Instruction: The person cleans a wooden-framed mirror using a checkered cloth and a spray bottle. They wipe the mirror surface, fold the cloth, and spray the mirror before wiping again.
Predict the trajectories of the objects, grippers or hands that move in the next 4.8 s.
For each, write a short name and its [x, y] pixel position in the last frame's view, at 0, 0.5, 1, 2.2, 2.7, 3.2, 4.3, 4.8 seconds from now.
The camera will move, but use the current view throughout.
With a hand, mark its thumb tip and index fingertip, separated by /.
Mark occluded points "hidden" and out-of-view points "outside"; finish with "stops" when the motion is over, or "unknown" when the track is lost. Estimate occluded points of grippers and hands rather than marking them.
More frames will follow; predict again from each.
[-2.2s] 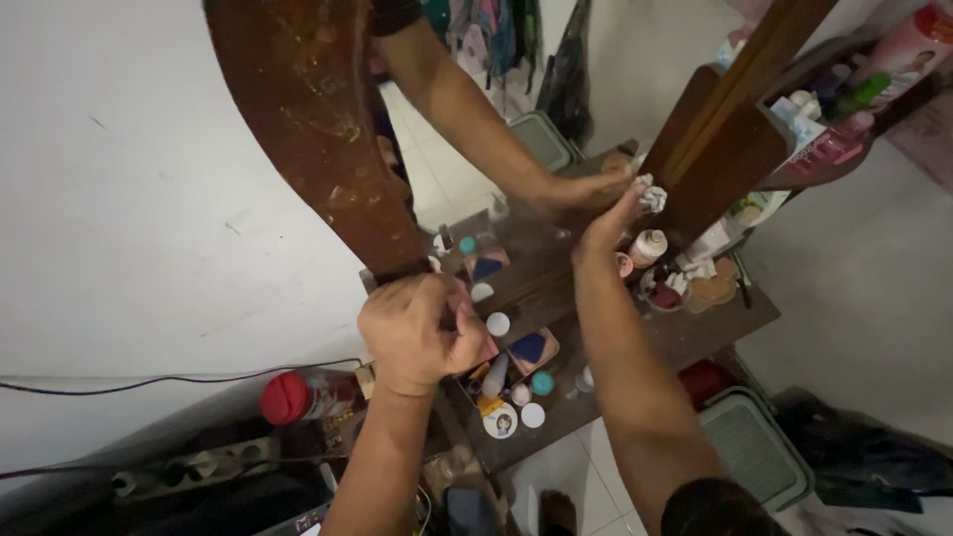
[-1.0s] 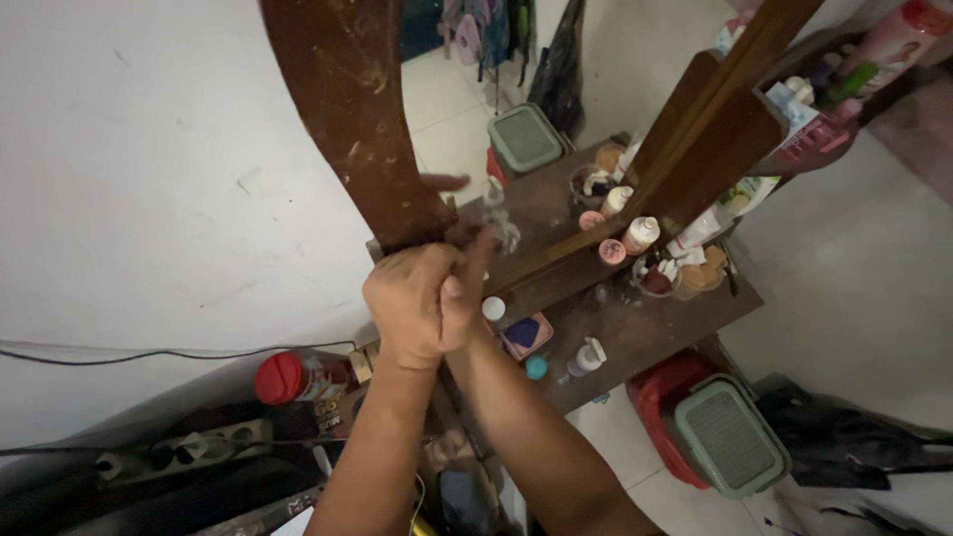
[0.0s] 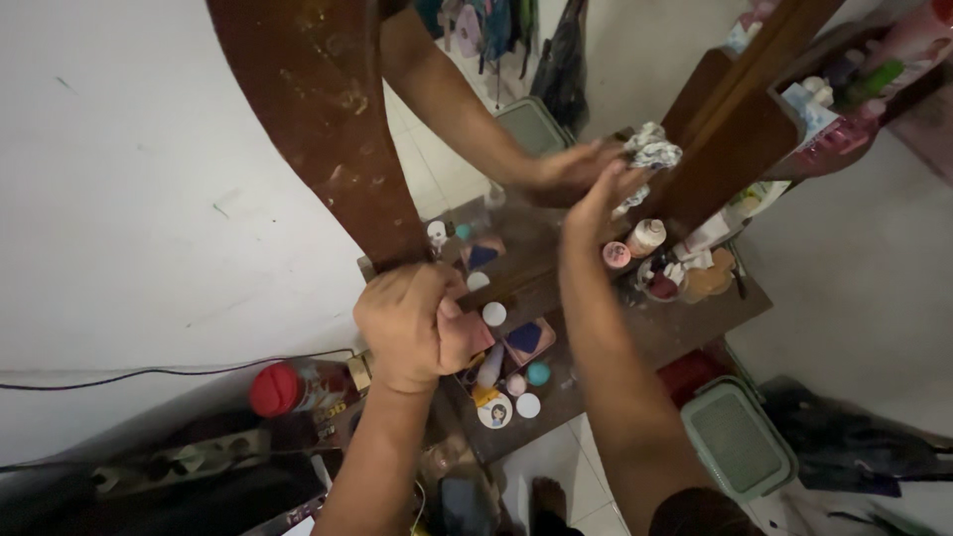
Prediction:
white and blue checkered cloth: [652, 159] [661, 181] [564, 249] [595, 142] [687, 130] [653, 180] [485, 246] [530, 160]
left hand: [455, 291]/[452, 291] [457, 292]/[457, 284] [457, 292]/[451, 288] [462, 288]/[451, 287] [464, 287]/[449, 289] [463, 283]/[453, 279] [445, 273]/[448, 266] [422, 268]/[436, 265]
right hand: [621, 165]/[651, 166] [649, 179]/[649, 171] [555, 239]/[541, 229] [526, 171]/[589, 140] [652, 137]/[683, 136] [641, 174]/[641, 168] [526, 217]/[461, 196] [475, 211]/[509, 171]

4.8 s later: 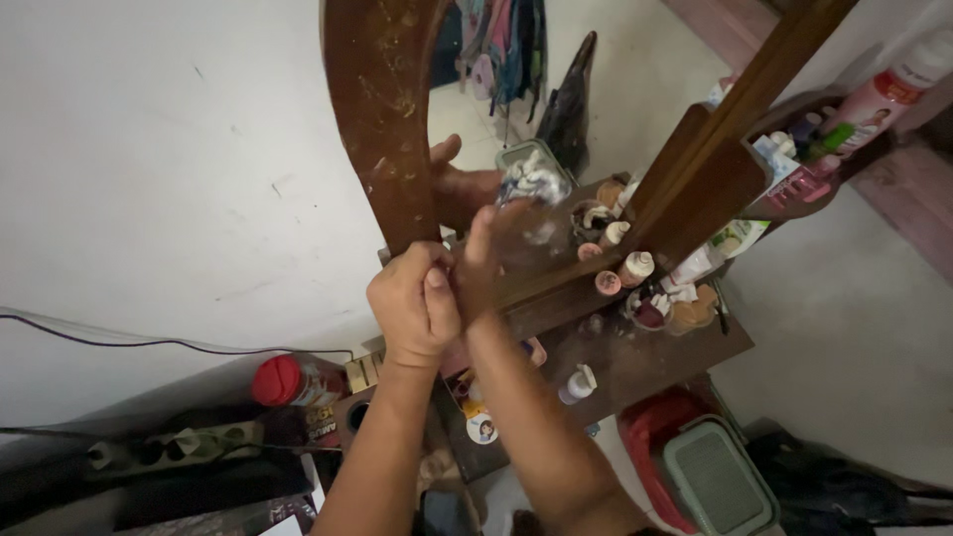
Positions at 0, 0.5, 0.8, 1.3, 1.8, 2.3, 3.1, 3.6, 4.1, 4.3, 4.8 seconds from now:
white and blue checkered cloth: [536, 188] [647, 147] [667, 153] [676, 181] [615, 245] [599, 309] [565, 377] [540, 395] [521, 436] [525, 413] [582, 379]
left hand: [438, 260]/[448, 263] [451, 269]/[451, 270] [454, 270]/[451, 275] [459, 277]/[453, 274] [468, 279]/[461, 274] [486, 294]/[464, 290] [546, 385]/[559, 386] [523, 403]/[524, 408] [507, 371]/[528, 370] [483, 356]/[521, 355] [519, 406]/[513, 384]
right hand: [485, 225]/[517, 197] [597, 158]/[646, 154] [630, 152]/[664, 158] [660, 178]/[667, 172] [639, 239]/[628, 230] [640, 290]/[618, 275] [578, 373]/[569, 348] [570, 373]/[581, 340] [507, 515]/[522, 441] [532, 461]/[537, 392] [627, 367]/[593, 347]

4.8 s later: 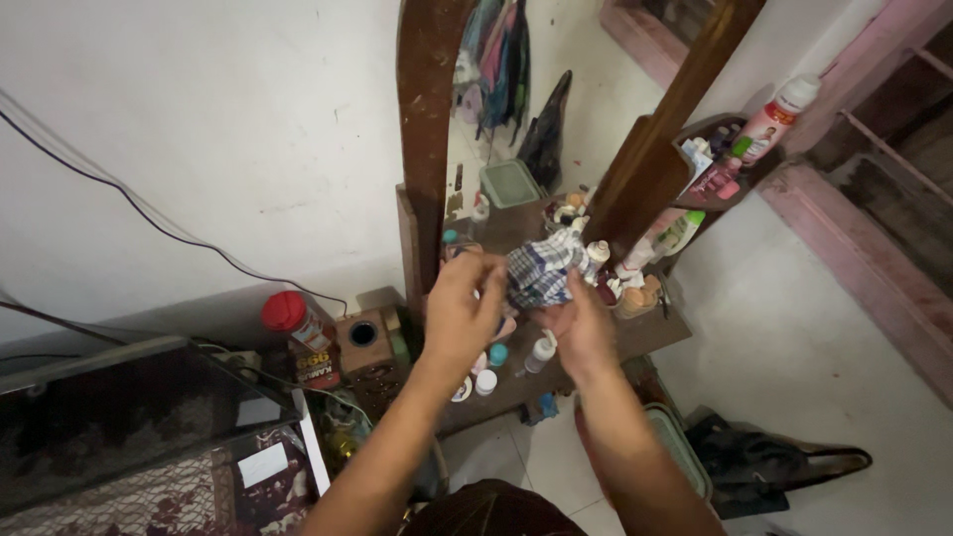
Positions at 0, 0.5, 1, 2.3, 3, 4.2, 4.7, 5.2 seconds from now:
white and blue checkered cloth: [545, 272] [548, 272] [555, 268] [545, 285] [537, 263] [517, 270] [527, 292] [528, 308]
left hand: [501, 274]/[497, 263] [548, 303]/[532, 258] [536, 279]/[533, 252] [508, 262]/[507, 265] [535, 288]/[520, 261] [500, 276]/[507, 274] [479, 273]/[491, 268] [480, 270]/[503, 269]
right hand: [577, 274]/[554, 266] [587, 266]/[557, 265] [566, 277]/[543, 278] [578, 262]/[561, 259] [554, 289]/[536, 270] [520, 300]/[525, 291] [591, 267]/[576, 266] [560, 287]/[567, 255]

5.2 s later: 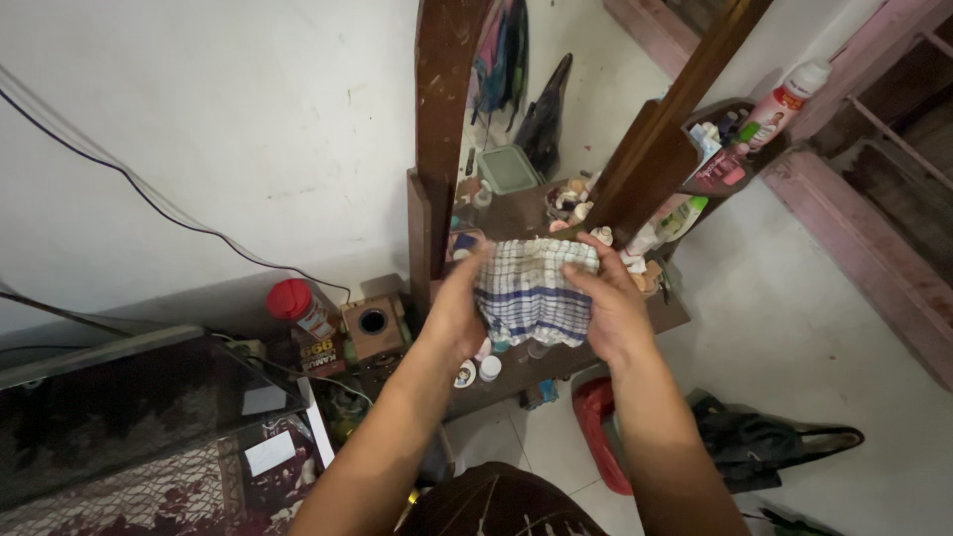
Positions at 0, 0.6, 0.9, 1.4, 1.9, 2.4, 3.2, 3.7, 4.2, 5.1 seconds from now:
white and blue checkered cloth: [536, 290] [547, 283] [559, 280] [576, 281] [520, 265] [537, 269] [546, 293] [578, 285] [618, 311] [560, 298]
left hand: [488, 253]/[510, 252] [509, 261]/[514, 256] [501, 274]/[516, 257] [534, 287]/[536, 281] [505, 255]/[511, 256] [501, 263]/[509, 263] [430, 251]/[439, 250] [454, 264]/[449, 262] [601, 310]/[606, 284] [539, 237]/[549, 231]
right hand: [568, 269]/[575, 237] [587, 265]/[594, 240] [612, 261]/[621, 234] [623, 243]/[630, 212] [539, 265]/[543, 259] [567, 259]/[557, 249] [632, 262]/[639, 245] [661, 223]/[666, 206] [610, 244]/[601, 227] [624, 247]/[575, 249]

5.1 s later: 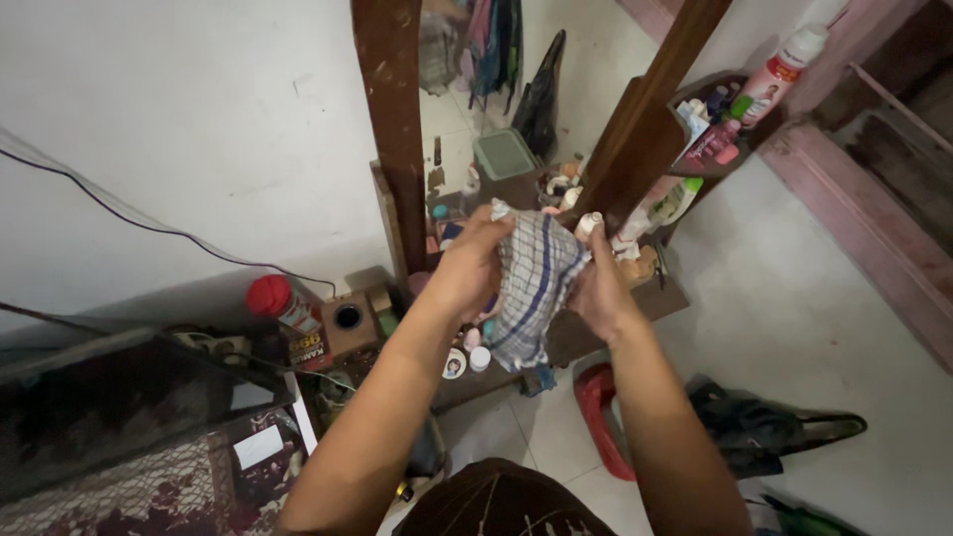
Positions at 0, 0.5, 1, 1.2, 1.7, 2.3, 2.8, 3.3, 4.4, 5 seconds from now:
white and blue checkered cloth: [535, 283] [533, 262] [550, 267] [556, 261] [558, 267] [563, 269] [581, 261] [575, 242] [564, 241] [570, 247]
left hand: [508, 219]/[519, 214] [492, 231]/[488, 221] [504, 244]/[509, 233] [512, 259]/[514, 223] [504, 245]/[513, 230] [507, 233]/[507, 222] [532, 249]/[535, 236] [533, 228]/[535, 203] [529, 204]/[528, 197] [514, 185]/[549, 203]
right hand: [602, 230]/[555, 233] [579, 238]/[573, 231] [584, 238]/[577, 239] [585, 246]/[583, 238] [595, 251]/[598, 243] [605, 245]/[600, 231] [609, 241]/[607, 219] [617, 238]/[620, 213] [613, 238]/[617, 228] [632, 214]/[630, 199]

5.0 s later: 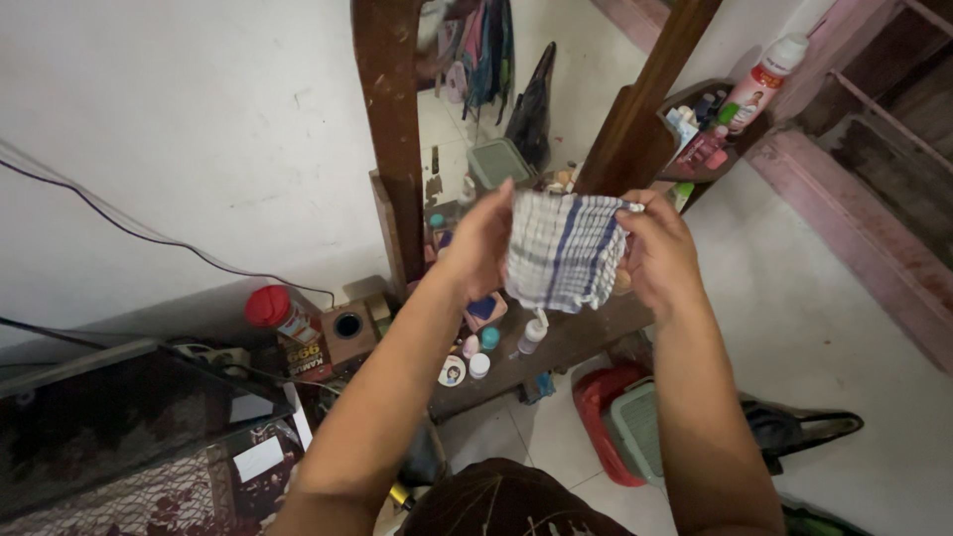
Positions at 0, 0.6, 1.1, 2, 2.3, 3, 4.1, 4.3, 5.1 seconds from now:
white and blue checkered cloth: [564, 250] [565, 280] [524, 277] [549, 254] [550, 259] [567, 268] [536, 270] [531, 276] [543, 257]
left hand: [507, 189]/[542, 207] [546, 277]/[559, 258] [521, 249]/[525, 232] [508, 240]/[511, 230] [501, 231]/[501, 237] [533, 281]/[540, 252] [524, 234]/[528, 221] [519, 226]/[525, 206] [524, 226]/[523, 237]
right hand: [624, 216]/[622, 201] [613, 227]/[608, 214] [569, 249]/[508, 270] [578, 248]/[565, 224] [595, 244]/[590, 254] [597, 237]/[612, 202] [570, 241]/[553, 228] [559, 237]/[544, 219] [576, 229]/[555, 221]

